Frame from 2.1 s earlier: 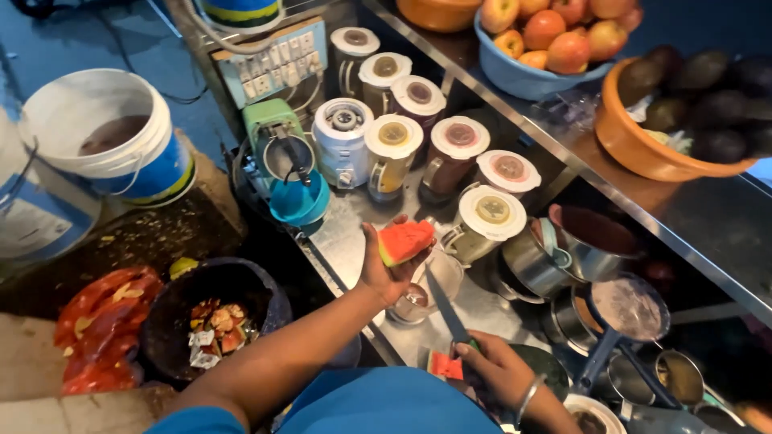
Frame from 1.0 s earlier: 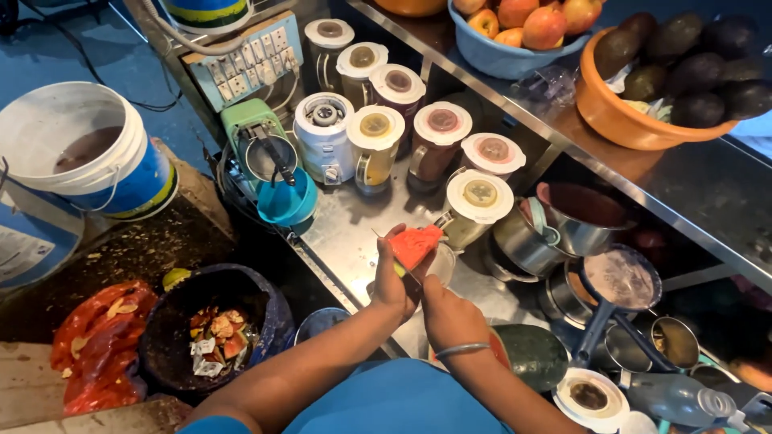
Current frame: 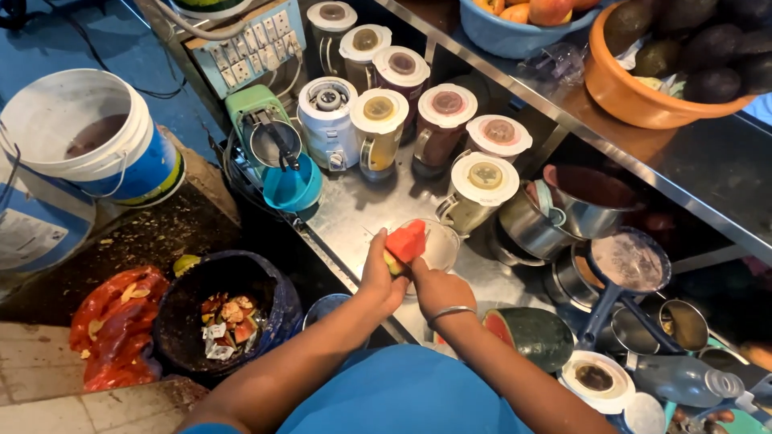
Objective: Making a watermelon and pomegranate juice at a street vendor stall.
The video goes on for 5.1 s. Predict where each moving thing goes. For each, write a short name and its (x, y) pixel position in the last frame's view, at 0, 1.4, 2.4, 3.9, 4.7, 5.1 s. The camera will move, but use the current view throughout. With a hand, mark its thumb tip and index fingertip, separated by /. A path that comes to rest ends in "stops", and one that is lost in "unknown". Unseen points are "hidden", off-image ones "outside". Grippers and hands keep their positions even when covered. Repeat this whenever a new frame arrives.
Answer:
green-handled knife: hidden (509, 348) (451, 259) (413, 275) (411, 265) (410, 253)
triangular watermelon wedge: (404, 245) (228, 318) stops
rectangular watermelon piece: hidden (457, 339) (405, 250) (418, 240) (408, 238) (400, 240)
left hand: (379, 232)/(390, 232) (446, 346)/(445, 331) (361, 240)/(396, 227) (378, 230)/(419, 226) (372, 231)/(391, 227) (378, 229)/(391, 231)
right hand: (422, 280)/(420, 270) (500, 374)/(499, 365) (455, 292)/(445, 289) (420, 276)/(415, 295) (422, 282)/(424, 275) (415, 278)/(418, 270)

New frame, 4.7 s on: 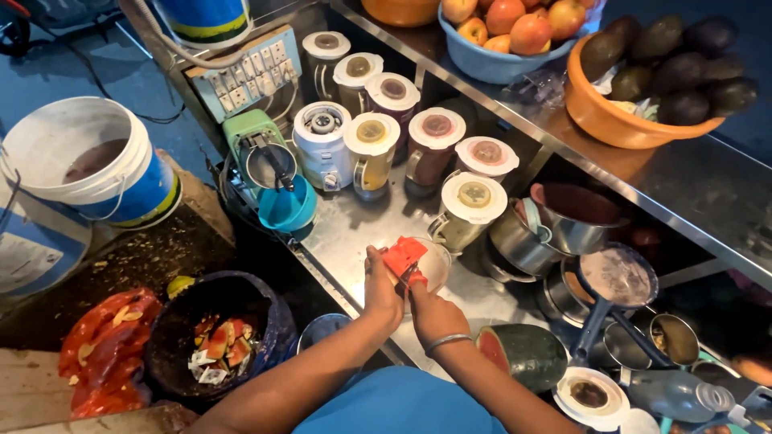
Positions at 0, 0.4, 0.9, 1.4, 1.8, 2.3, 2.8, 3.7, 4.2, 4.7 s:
green-handled knife: (407, 283) (405, 271) (429, 269) (419, 277) (406, 286) (425, 274) (607, 376) outside (476, 383) (485, 342)
rectangular watermelon piece: (403, 256) (393, 258) (388, 259) (413, 269) (425, 265) (380, 234) (237, 332) stops
long watermelon slice: (506, 419) (506, 419) (506, 419) (506, 419) (506, 419) (506, 419) (506, 419) (489, 416) (441, 379) (438, 331)
left hand: (368, 250)/(387, 245) (373, 248)/(387, 250) (349, 246)/(383, 247) (379, 255)/(409, 255) (393, 250)/(418, 253) (354, 224)/(372, 225) (282, 335)/(287, 342) (467, 422)/(463, 399) (407, 380)/(414, 362) (416, 343)/(416, 328)
right hand: (418, 300)/(419, 292) (410, 296)/(413, 288) (436, 296)/(430, 305) (422, 299)/(423, 318) (412, 293)/(415, 313) (430, 272)/(430, 294) (580, 401)/(583, 375) outside (470, 418)/(484, 396) (473, 367)/(480, 361)

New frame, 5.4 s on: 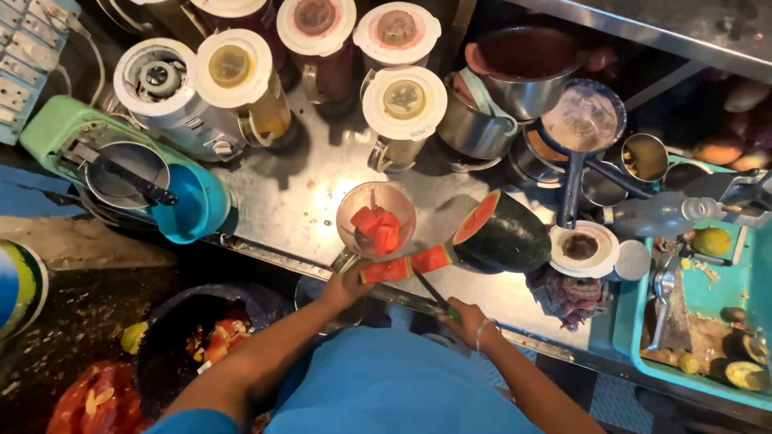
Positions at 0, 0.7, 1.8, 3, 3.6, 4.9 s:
green-handled knife: (434, 293) (426, 258) (407, 194) (385, 243) (356, 241) (429, 255)
long watermelon slice: (388, 270) (380, 279) (351, 221) (360, 222) (358, 218) (218, 344)
left hand: (374, 285)/(372, 259) (367, 296)/(363, 274) (283, 213)/(350, 190) (304, 211)/(346, 191) (312, 226)/(352, 190) (145, 323)/(182, 320)
right hand: (437, 315)/(439, 311) (427, 280)/(430, 259) (379, 253)/(390, 204) (391, 246)/(392, 257) (363, 254)/(368, 266) (421, 288)/(432, 254)

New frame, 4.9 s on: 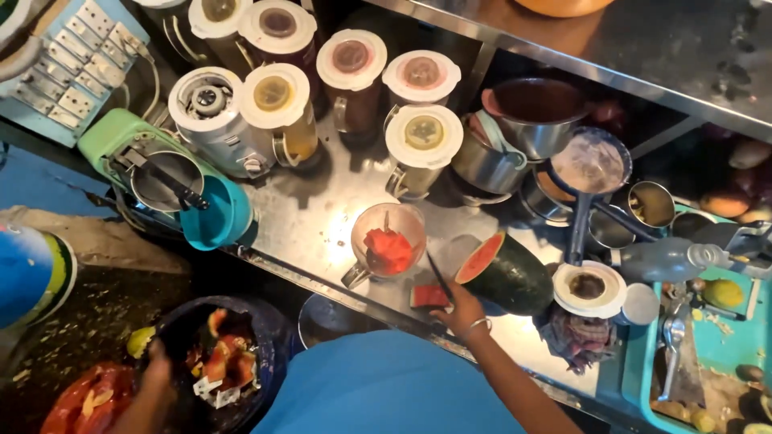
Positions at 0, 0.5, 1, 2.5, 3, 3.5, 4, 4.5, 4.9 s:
green-handled knife: (440, 280) (461, 290) (445, 287) hidden (505, 206) (410, 241) (404, 255) (389, 257) (383, 268)
short watermelon piece: (428, 295) (428, 295) (428, 295) hidden (373, 216) (358, 242) (374, 257) (373, 263) (380, 260)
left hand: (159, 326)/(193, 329) (342, 285)/(353, 282) (365, 288)/(372, 288) (393, 305)/(397, 306) (330, 223)/(391, 222) (369, 290)/(357, 217) (375, 311)/(342, 195) (332, 248)/(386, 223) (346, 247)/(385, 220)
right hand: (430, 312)/(443, 279) (455, 315)/(461, 299) (443, 319)/(450, 310) unknown

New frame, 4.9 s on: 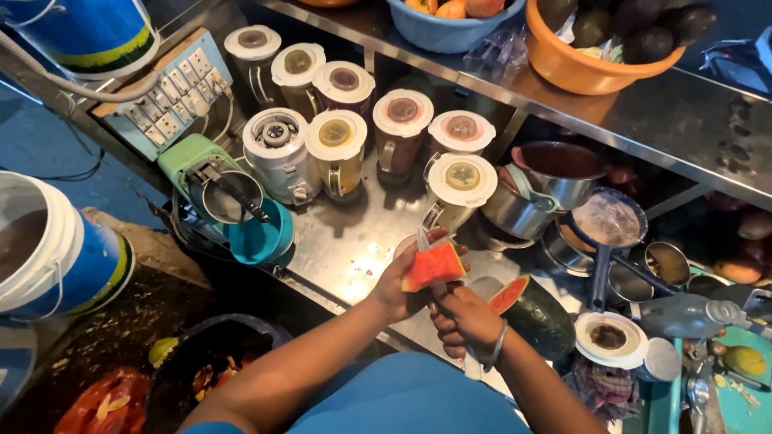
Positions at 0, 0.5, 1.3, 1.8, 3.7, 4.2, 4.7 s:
green-handled knife: (434, 275) (431, 286) (419, 279) (437, 260) hidden hidden (479, 319)
short watermelon piece: (433, 266) (393, 230) (414, 261) (364, 275) hidden hidden hidden
open clear blender jar: (430, 267) (430, 267) (430, 267) (430, 267) hidden (455, 299) (471, 301)
left hand: (409, 247)/(441, 231) (368, 221)/(384, 205) (388, 240)/(405, 240) (354, 256)/(363, 251) unknown
right hand: (436, 284)/(439, 310) (446, 307)/(446, 326) (434, 295)/(435, 287) (447, 292)/(446, 293) (464, 276)/(464, 275) (457, 282)/(458, 278) (487, 301)/(490, 300)

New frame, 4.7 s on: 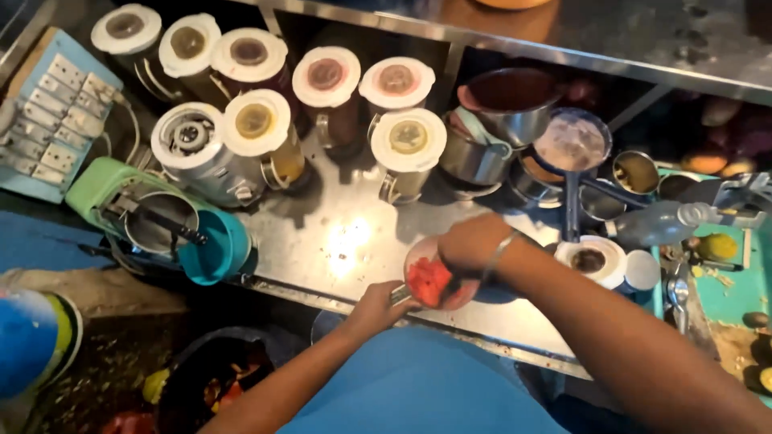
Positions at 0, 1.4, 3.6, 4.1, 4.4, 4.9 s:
green-handled knife: (450, 288) hidden hidden (537, 297) stops
left hand: (417, 305)/(409, 296) (434, 308)/(423, 298) unknown
right hand: (455, 267)/(458, 264) (452, 278)/(460, 266) (749, 359)/(744, 351) outside outside (652, 287)/(635, 288)

